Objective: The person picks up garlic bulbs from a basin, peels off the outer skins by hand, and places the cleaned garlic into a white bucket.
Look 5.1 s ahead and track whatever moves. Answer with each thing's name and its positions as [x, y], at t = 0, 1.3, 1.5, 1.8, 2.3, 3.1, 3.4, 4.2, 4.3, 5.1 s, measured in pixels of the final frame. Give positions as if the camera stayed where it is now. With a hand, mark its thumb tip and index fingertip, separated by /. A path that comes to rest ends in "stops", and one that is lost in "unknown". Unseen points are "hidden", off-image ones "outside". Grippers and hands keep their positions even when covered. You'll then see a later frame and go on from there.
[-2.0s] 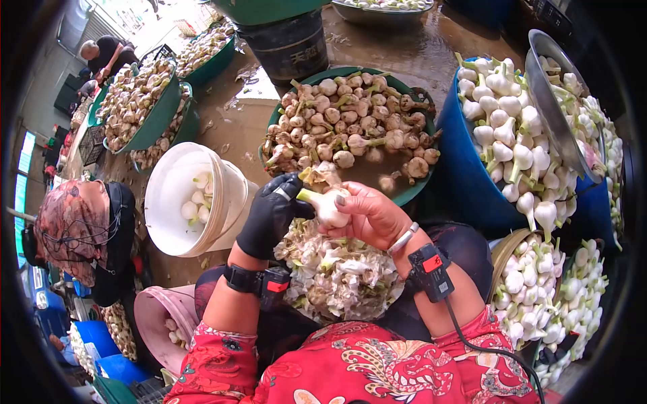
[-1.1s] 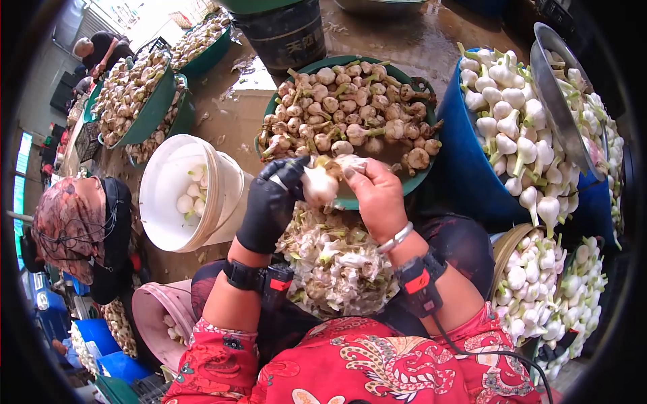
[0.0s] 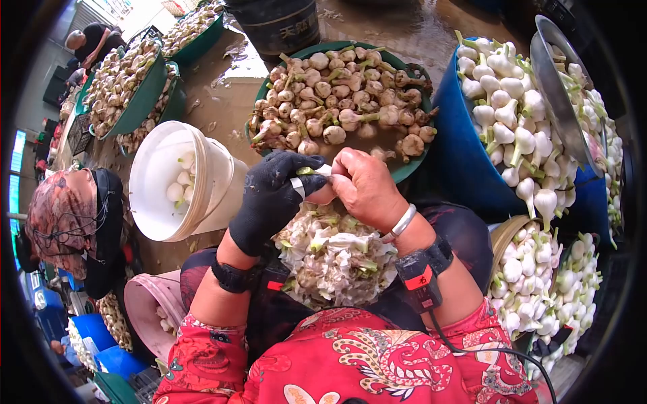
garlic bulb: [321, 186] [313, 185] [300, 177] [272, 169] hidden hidden hidden hidden hidden hidden
garlic bulb: hidden hidden hidden hidden hidden [318, 174] [321, 173] [317, 221] [319, 202] [294, 168]
left hand: [317, 183]/[316, 165] [307, 178]/[307, 165] [283, 168]/[286, 156] [266, 173]/[257, 152] [298, 174]/[304, 169] [285, 166]/[298, 153] [290, 169]/[301, 158] [303, 186]/[311, 165] [288, 178]/[296, 161] [277, 167]/[282, 154]
right hand: [335, 179]/[339, 175] [331, 189]/[333, 185] [325, 208]/[330, 203] [333, 243]/[335, 240] [335, 180]/[333, 171] [309, 196]/[311, 156] [311, 194]/[317, 153] [317, 198]/[300, 216] [326, 178]/[307, 192] [317, 212]/[324, 197]

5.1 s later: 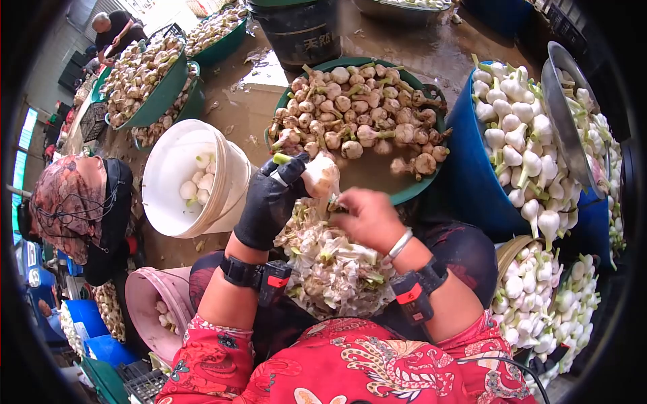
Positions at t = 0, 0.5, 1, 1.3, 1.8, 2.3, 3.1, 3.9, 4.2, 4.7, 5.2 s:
garlic bulb: [319, 176] [313, 157] hidden hidden hidden hidden hidden hidden hidden hidden hidden
garlic bulb: hidden hidden hidden hidden [336, 155] [348, 176] [341, 211] [292, 160] [284, 160] hidden hidden
left hand: [304, 174]/[309, 162] [297, 159]/[304, 154] [199, 155]/[198, 139] [322, 155]/[329, 144] [323, 158]/[321, 149] [322, 167]/[331, 163] [324, 187]/[332, 166] [269, 154]/[289, 153] [280, 170]/[281, 159] [232, 161]/[233, 138] [353, 170]/[343, 154]
right hand: [336, 220]/[342, 206] [333, 224]/[329, 222] [351, 237]/[350, 231] [342, 220]/[342, 211] [358, 192]/[363, 156] [339, 201]/[351, 152] [352, 196]/[332, 217] [333, 226]/[330, 231] [387, 173]/[384, 175] [344, 229]/[342, 223] [353, 199]/[354, 188]

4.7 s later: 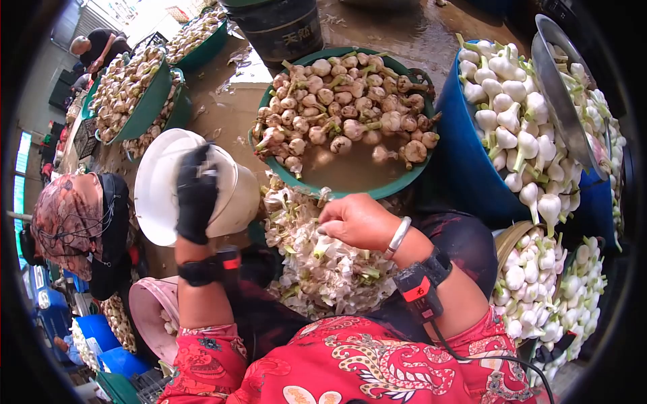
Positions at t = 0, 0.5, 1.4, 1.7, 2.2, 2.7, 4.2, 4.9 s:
garlic bulb: hidden hidden [318, 181] [323, 181] [323, 191] [317, 199] [223, 165] hidden
left hand: [210, 169]/[209, 146] [340, 164]/[330, 148] [293, 169]/[303, 159] [293, 178]/[304, 173] [298, 187]/[305, 179] [296, 199]/[306, 176] [198, 166]/[202, 159] [358, 172]/[359, 166]
right hand: [325, 229]/[323, 223] [332, 198]/[333, 185] [304, 204]/[313, 162] [315, 196]/[317, 163] [330, 173]/[322, 164] [321, 188]/[309, 191] [345, 242]/[342, 240] [372, 151]/[370, 145]

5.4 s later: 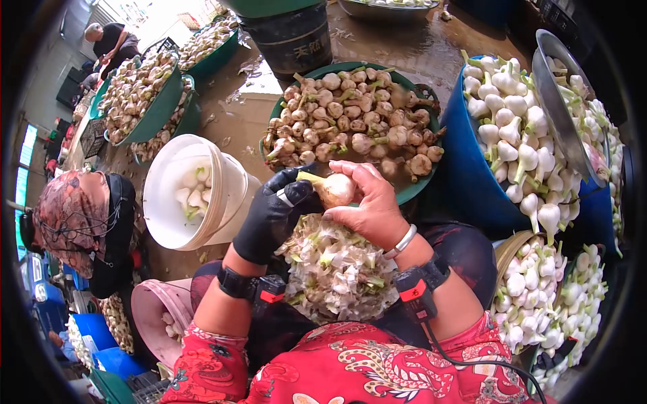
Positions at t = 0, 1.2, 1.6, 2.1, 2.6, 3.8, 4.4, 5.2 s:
garlic bulb: [337, 190] [337, 190] [333, 228] [329, 222] [297, 187] hidden hidden hidden
garlic bulb: hidden hidden hidden hidden hidden [322, 178] [331, 193] [325, 226]
left hand: [303, 183]/[315, 171] [309, 186]/[319, 178] [311, 214]/[322, 195] [310, 210]/[316, 198] [277, 184]/[285, 175] [303, 187]/[309, 183] [304, 189]/[315, 189] [313, 209]/[316, 194]
right hand: [329, 216]/[331, 166] [334, 187]/[339, 161] [330, 206]/[318, 225] [327, 194]/[320, 194] [335, 266]/[330, 258] [338, 200]/[333, 161] [326, 203]/[329, 179] [327, 209]/[317, 227]

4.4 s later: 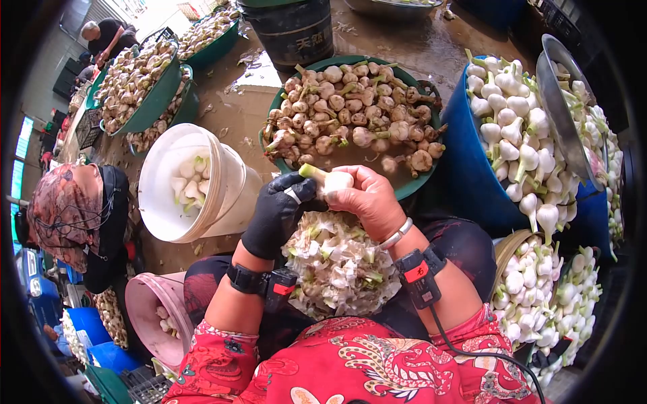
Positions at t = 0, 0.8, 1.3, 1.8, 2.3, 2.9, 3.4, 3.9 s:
garlic bulb: [337, 186] [329, 219] [332, 202] [259, 165] hidden hidden hidden hidden
left hand: [309, 180]/[320, 181] [316, 202]/[320, 186] [311, 198]/[317, 189] [258, 180]/[256, 160] [176, 166]/[178, 153] [345, 183]/[344, 172] [319, 185]/[328, 168] [315, 185]/[323, 173]
right hand: [332, 195]/[334, 171] [332, 202]/[321, 220] [345, 177]/[333, 171] [329, 229]/[332, 223] [336, 241]/[333, 239] [348, 215]/[357, 215] [337, 191]/[341, 170] [323, 201]/[328, 176]

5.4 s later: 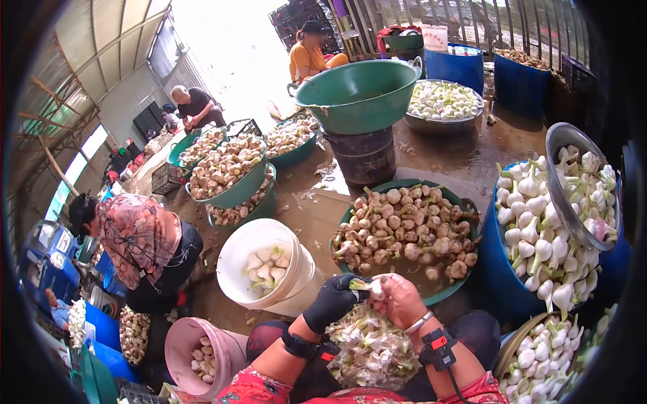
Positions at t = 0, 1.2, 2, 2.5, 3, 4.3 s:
small garlic bulb: [375, 289] [372, 292] [338, 289] [355, 292] [190, 302] hidden
left hand: [365, 293]/[368, 285] [365, 296]/[372, 284] [324, 286]/[334, 278] [345, 296]/[353, 287] [185, 304]/[184, 297] [384, 273]/[389, 260]
right hand: [383, 278]/[375, 282] [420, 287]/[413, 281] [365, 293]/[365, 289] [364, 296]/[365, 294] [400, 281]/[395, 281] [389, 290]/[395, 269]

